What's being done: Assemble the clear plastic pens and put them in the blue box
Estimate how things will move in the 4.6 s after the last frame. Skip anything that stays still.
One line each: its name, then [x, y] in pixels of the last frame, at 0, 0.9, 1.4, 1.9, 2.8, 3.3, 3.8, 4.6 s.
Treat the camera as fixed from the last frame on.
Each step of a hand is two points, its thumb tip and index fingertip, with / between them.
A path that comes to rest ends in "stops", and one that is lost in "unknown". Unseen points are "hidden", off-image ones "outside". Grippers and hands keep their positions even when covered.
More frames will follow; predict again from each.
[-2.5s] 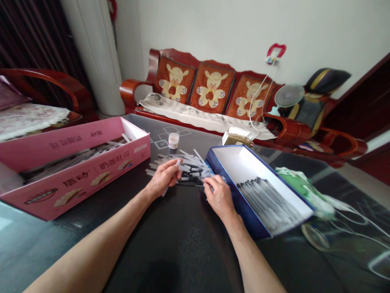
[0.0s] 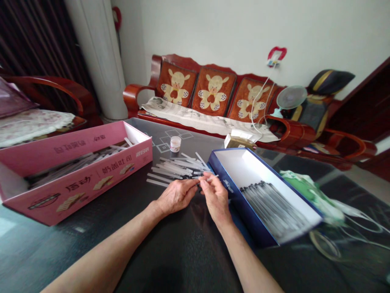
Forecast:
small black pen tip: hidden hidden hidden [204, 181] [192, 176] [191, 175] hidden hidden
left hand: [196, 188]/[204, 184] [192, 184]/[196, 177] [192, 184]/[192, 180] [192, 184]/[192, 181] [189, 180]/[190, 178] stops
right hand: [203, 179]/[205, 173] [216, 177]/[210, 177] [214, 188]/[210, 189] [204, 181]/[202, 179] [194, 179]/[193, 174] [192, 178]/[191, 174] [197, 175]/[191, 180] [197, 175]/[192, 183]

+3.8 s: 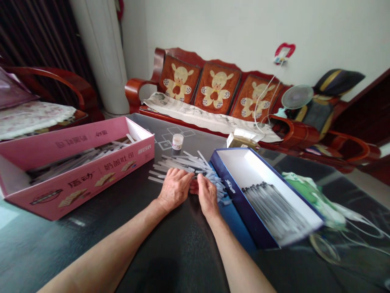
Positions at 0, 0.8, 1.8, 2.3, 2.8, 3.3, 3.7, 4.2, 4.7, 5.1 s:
clear plastic pen barrel: hidden hidden hidden hidden [181, 165] [172, 163] [184, 174] [186, 173] [185, 173] [182, 170]
left hand: [191, 180]/[195, 175] [191, 181]/[194, 177] [191, 182]/[194, 179] [193, 182]/[196, 180] [186, 172]/[186, 172] [179, 165]/[177, 157] [189, 177]/[188, 174] [190, 180]/[193, 173] [188, 177]/[191, 170] [184, 173]/[187, 167]
right hand: [199, 175]/[193, 179] [199, 174]/[194, 182] [198, 175]/[193, 181] [198, 174]/[193, 185] [200, 173]/[190, 182] [189, 180]/[182, 190] [209, 186]/[206, 186] [206, 177]/[205, 173] [203, 179]/[201, 175] [205, 183]/[200, 180]

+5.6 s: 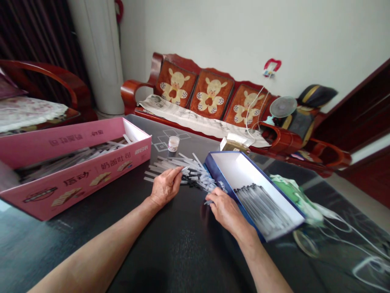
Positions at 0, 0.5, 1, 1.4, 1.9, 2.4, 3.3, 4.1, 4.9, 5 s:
clear plastic pen barrel: [180, 170] [178, 171] [183, 176] [184, 177] [184, 177] [185, 178] [188, 175] [268, 204] hidden hidden
clear plastic pen cap: [208, 202] [196, 172] [195, 174] [190, 177] [189, 176] [189, 177] hidden hidden hidden hidden
left hand: [180, 175]/[183, 169] [181, 176]/[184, 170] [185, 181]/[188, 176] [185, 181]/[187, 177] [184, 180]/[184, 180] [184, 181]/[183, 181] [186, 180]/[187, 176] [178, 176]/[183, 164] [158, 162]/[160, 155] [160, 163]/[163, 157]
right hand: [213, 203]/[205, 203] [200, 173]/[196, 171] [201, 172]/[201, 169] [195, 174]/[195, 170] [193, 173]/[194, 171] [193, 174]/[194, 172] [191, 176]/[194, 177] [282, 205]/[277, 208] [171, 189]/[171, 188] [174, 188]/[173, 188]

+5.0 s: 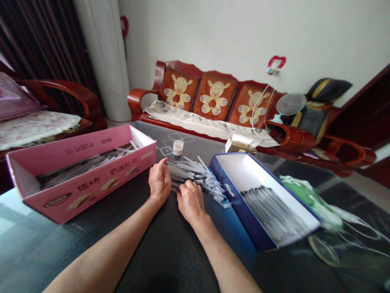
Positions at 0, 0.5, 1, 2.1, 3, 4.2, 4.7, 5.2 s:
clear plastic pen barrel: [166, 164] [176, 169] [169, 165] [173, 167] [184, 181] [178, 187] [180, 183] [185, 176]
thin pen ink refill: hidden [184, 186] [201, 185] [194, 180] [207, 176] hidden hidden hidden
left hand: [165, 167]/[167, 161] [180, 170]/[181, 175] [174, 163]/[175, 165] [177, 166]/[179, 166] [191, 183]/[195, 178] [192, 185]/[192, 186] [192, 185]/[197, 178] [187, 180]/[191, 174]
right hand: [179, 191]/[179, 192] [187, 191]/[186, 189] [204, 186]/[201, 184] [198, 184]/[193, 181] [207, 177]/[206, 175] unknown

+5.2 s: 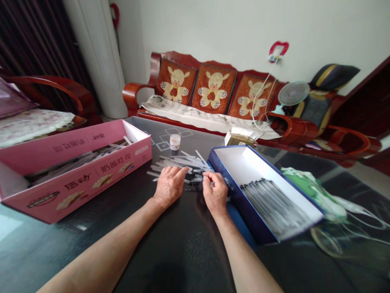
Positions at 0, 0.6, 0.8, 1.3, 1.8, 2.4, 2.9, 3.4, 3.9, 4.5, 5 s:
clear plastic pen barrel: [182, 171] [181, 171] [181, 170] [183, 171] [180, 175] [180, 176] [179, 176] [179, 177] [187, 179] stops
left hand: [184, 175]/[188, 169] [184, 175]/[187, 170] [184, 175]/[187, 170] [186, 177]/[190, 171] [188, 179]/[193, 173] [189, 179]/[193, 173] [190, 179]/[193, 174] [189, 180]/[193, 176] [192, 183]/[197, 179] stops
right hand: [208, 176]/[204, 174] [208, 179]/[204, 178] [200, 185]/[199, 186] [198, 177]/[196, 174] [197, 176]/[195, 172] [195, 176]/[193, 172] [194, 177]/[192, 173] [194, 179]/[191, 174] [200, 177]/[197, 187] [200, 178]/[197, 182] [198, 179]/[195, 181]

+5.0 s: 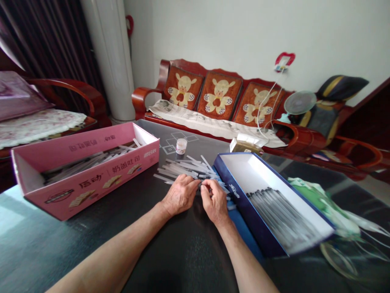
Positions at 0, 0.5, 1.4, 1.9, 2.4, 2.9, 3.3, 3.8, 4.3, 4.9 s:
clear plastic pen barrel: [194, 184] [195, 184] [184, 170] [188, 172] [185, 173] [186, 176] [191, 177] [195, 182] stops
left hand: [197, 188]/[202, 183] [197, 188]/[202, 184] [190, 170]/[191, 172] [190, 175]/[190, 169] [188, 176]/[189, 170] [190, 178]/[192, 174] [193, 182]/[197, 177] [195, 185]/[200, 180] stops
right hand: [205, 185]/[202, 187] [204, 184]/[201, 191] [194, 189]/[193, 190] [217, 181]/[213, 178] [208, 187]/[203, 182] [208, 186]/[206, 182] [210, 184]/[206, 180] [207, 185]/[204, 182] [207, 180]/[204, 178] [205, 180]/[203, 179]

